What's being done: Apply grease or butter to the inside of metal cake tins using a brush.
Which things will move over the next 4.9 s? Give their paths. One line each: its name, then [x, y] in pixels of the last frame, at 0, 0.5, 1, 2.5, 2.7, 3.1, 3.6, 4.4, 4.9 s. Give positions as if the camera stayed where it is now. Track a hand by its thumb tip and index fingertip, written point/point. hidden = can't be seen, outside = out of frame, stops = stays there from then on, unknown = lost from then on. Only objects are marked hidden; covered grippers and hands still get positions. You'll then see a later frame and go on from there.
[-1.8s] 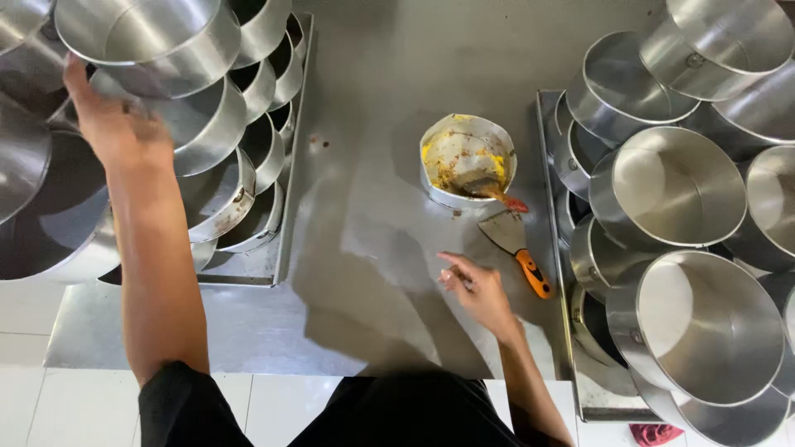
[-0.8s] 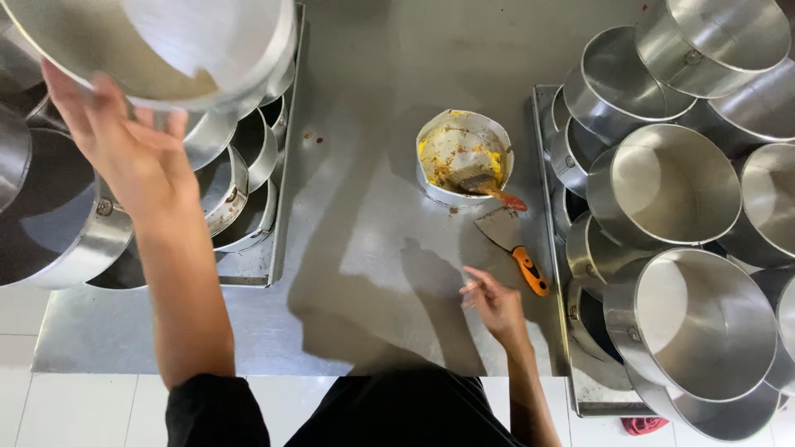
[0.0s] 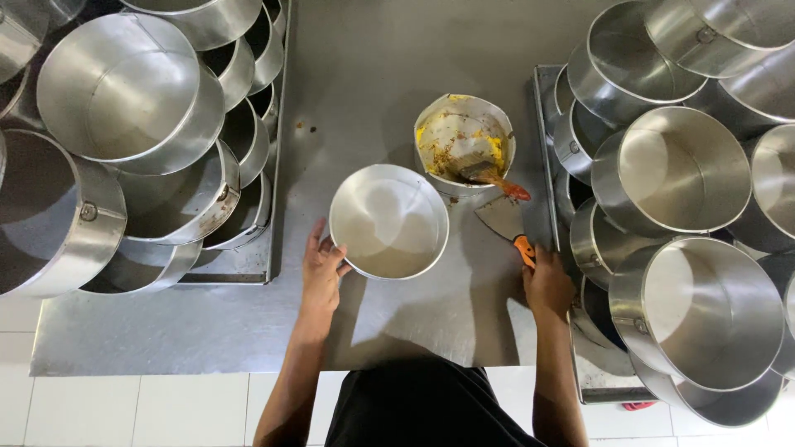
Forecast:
round metal cake tin: [389, 222] [391, 233] [408, 238] [425, 251] stops
orange-handled metal scraper: [517, 236] [503, 257] [518, 256] [431, 261] [436, 244] [424, 277] [420, 234] [408, 252] [433, 225]
left hand: [343, 248]/[322, 220] [351, 255]/[341, 234] [372, 262]/[357, 239] [391, 275]/[373, 249] [391, 275]/[374, 252] [391, 275]/[374, 250] stops
right hand: [523, 267]/[537, 248] [513, 288]/[522, 278] [534, 292]/[538, 278] [444, 272]/[425, 258] [438, 255]/[429, 242] [437, 288]/[415, 277] [424, 238]/[419, 224] [414, 254]/[401, 239] [431, 231]/[428, 221]

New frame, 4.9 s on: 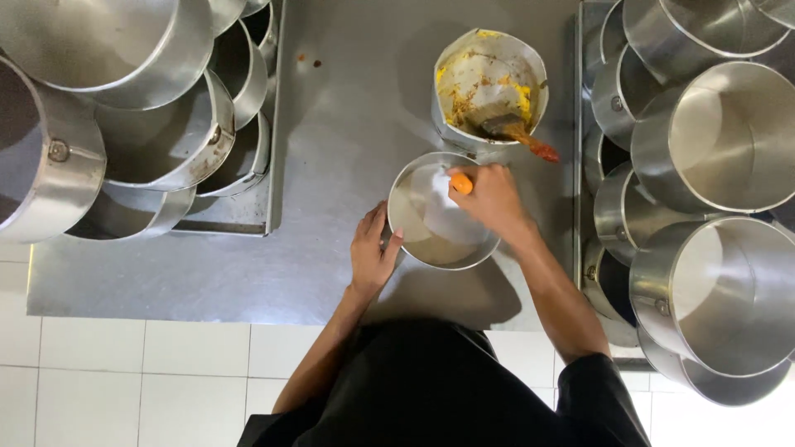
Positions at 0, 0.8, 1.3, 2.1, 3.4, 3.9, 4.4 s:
orange-handled metal scraper: [455, 185] [452, 201] [439, 235] [434, 216] [424, 233] [423, 197] [421, 202]
left hand: [401, 231]/[388, 202] [403, 235]/[381, 202] [404, 237]/[386, 205] [406, 241]/[385, 207] [400, 244]/[387, 198] [409, 249]/[391, 203] [408, 246]/[393, 199]
right hand: [448, 190]/[446, 178] [448, 211]/[438, 193] [444, 245]/[428, 233] [429, 226]/[418, 216] [425, 248]/[411, 242] [417, 213]/[408, 205] [414, 209]/[411, 199]

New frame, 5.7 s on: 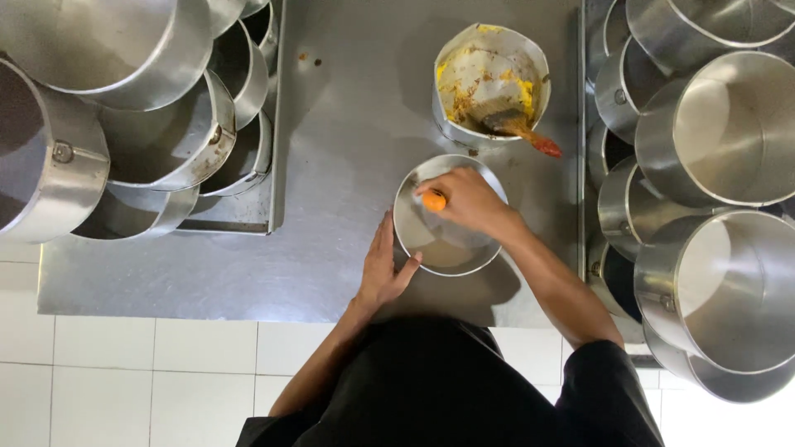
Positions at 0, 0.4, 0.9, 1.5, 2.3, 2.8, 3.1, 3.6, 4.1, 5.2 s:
round metal cake tin: [451, 215] [451, 223] [452, 222] [451, 222] [453, 220] [449, 226] [450, 226] [448, 223] [446, 226] [450, 237]
orange-handled metal scraper: [431, 202] [429, 233] [440, 224] [444, 234] [414, 224] [422, 229] [445, 198] [432, 216] [436, 203] [429, 255]
left hand: [418, 257]/[389, 210] [409, 259]/[390, 207] [414, 259]/[390, 213] [418, 263]/[391, 215] [413, 257]/[393, 205] [404, 255]/[390, 201] [407, 254]/[381, 214] [395, 239]/[389, 204] [390, 236]/[381, 207] [389, 228]/[394, 201]
right hand: [429, 210]/[417, 199] [433, 242]/[416, 240] [441, 232]/[429, 223] [442, 242]/[433, 234] [415, 227]/[406, 220] [420, 235]/[411, 232] [437, 208]/[429, 198] [429, 214]/[418, 209] [431, 218]/[422, 210] [433, 264]/[420, 264]

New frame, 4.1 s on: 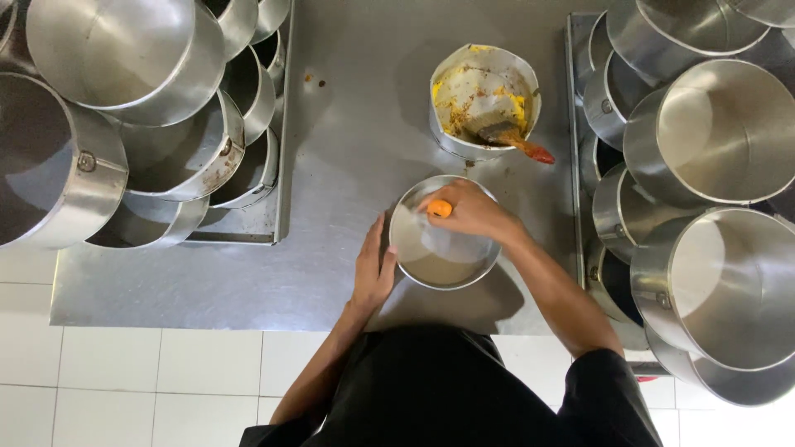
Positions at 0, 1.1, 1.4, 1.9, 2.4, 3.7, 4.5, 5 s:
round metal cake tin: [445, 232] [448, 242] [448, 245] [445, 248] [443, 243] stops
orange-handled metal scraper: [434, 210] [429, 261] [441, 227] [448, 208] [433, 233] [436, 251] [452, 251] [454, 225]
right hand: [430, 225]/[420, 216] [433, 269]/[420, 270] [434, 241]/[424, 235] [443, 217]/[435, 210] [430, 239]/[418, 228] [442, 254]/[425, 245] [452, 265]/[437, 252] [450, 234]/[442, 221]

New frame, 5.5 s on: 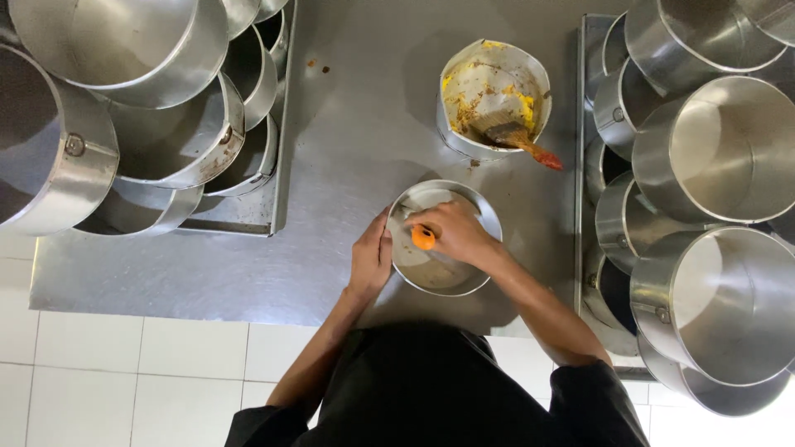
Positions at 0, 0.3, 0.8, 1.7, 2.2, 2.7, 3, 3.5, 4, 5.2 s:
orange-handled metal scraper: [421, 235] [420, 229] [418, 250] [434, 212] [410, 210] [432, 199] [419, 238] [441, 260] [423, 225] [433, 220]
left hand: [385, 232]/[388, 204] [383, 222]/[392, 199] [384, 220]/[392, 195] [385, 231]/[377, 204] [402, 255]/[391, 210] [397, 245]/[384, 209] [385, 233]/[382, 202] [381, 229]/[382, 201] [391, 210]/[397, 186] [393, 218]/[384, 224]
right hand: [420, 237]/[407, 225] [421, 237]/[406, 226] [422, 259]/[402, 253] [427, 223]/[420, 214] [409, 228]/[402, 222] [431, 206]/[424, 199] [425, 243]/[407, 237] [442, 276]/[431, 277] [420, 224]/[409, 218] [432, 220]/[420, 214]

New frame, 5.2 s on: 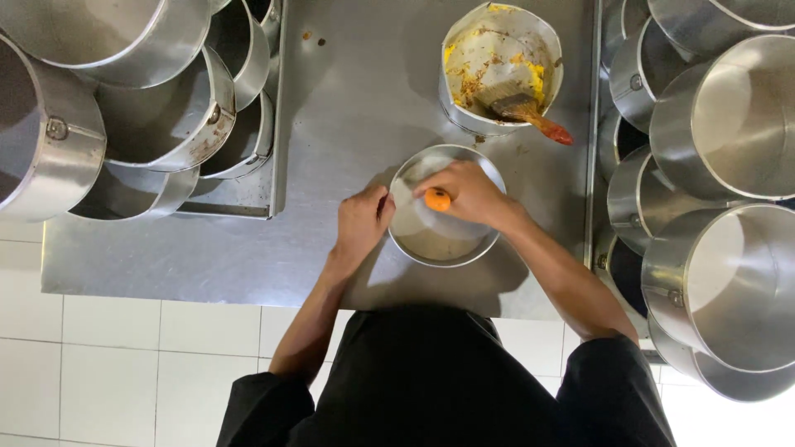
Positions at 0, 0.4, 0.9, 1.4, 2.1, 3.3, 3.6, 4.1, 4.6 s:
round metal cake tin: [446, 206] [440, 209] [440, 212] [441, 212] [431, 229] [431, 220] [430, 217] [420, 208] [416, 204]
orange-handled metal scraper: [431, 199] [427, 235] [430, 248] [435, 198] [403, 246] [492, 191] [572, 213] [561, 202] [555, 182]
left hand: [390, 196]/[381, 202] [390, 184]/[378, 187] [393, 185]/[380, 188] [387, 211]/[370, 220] [383, 197]/[377, 197] [381, 193]/[373, 198] [376, 203]/[366, 208] [362, 200]/[350, 211] [358, 201]/[348, 210]
right hand: [430, 199]/[417, 192] [432, 239]/[421, 241] [433, 250]/[422, 252] [428, 200]/[420, 194] [408, 255]/[397, 250] [489, 199]/[482, 191] [579, 208]/[578, 196] [569, 200]/[580, 187] [562, 190]/[549, 188]

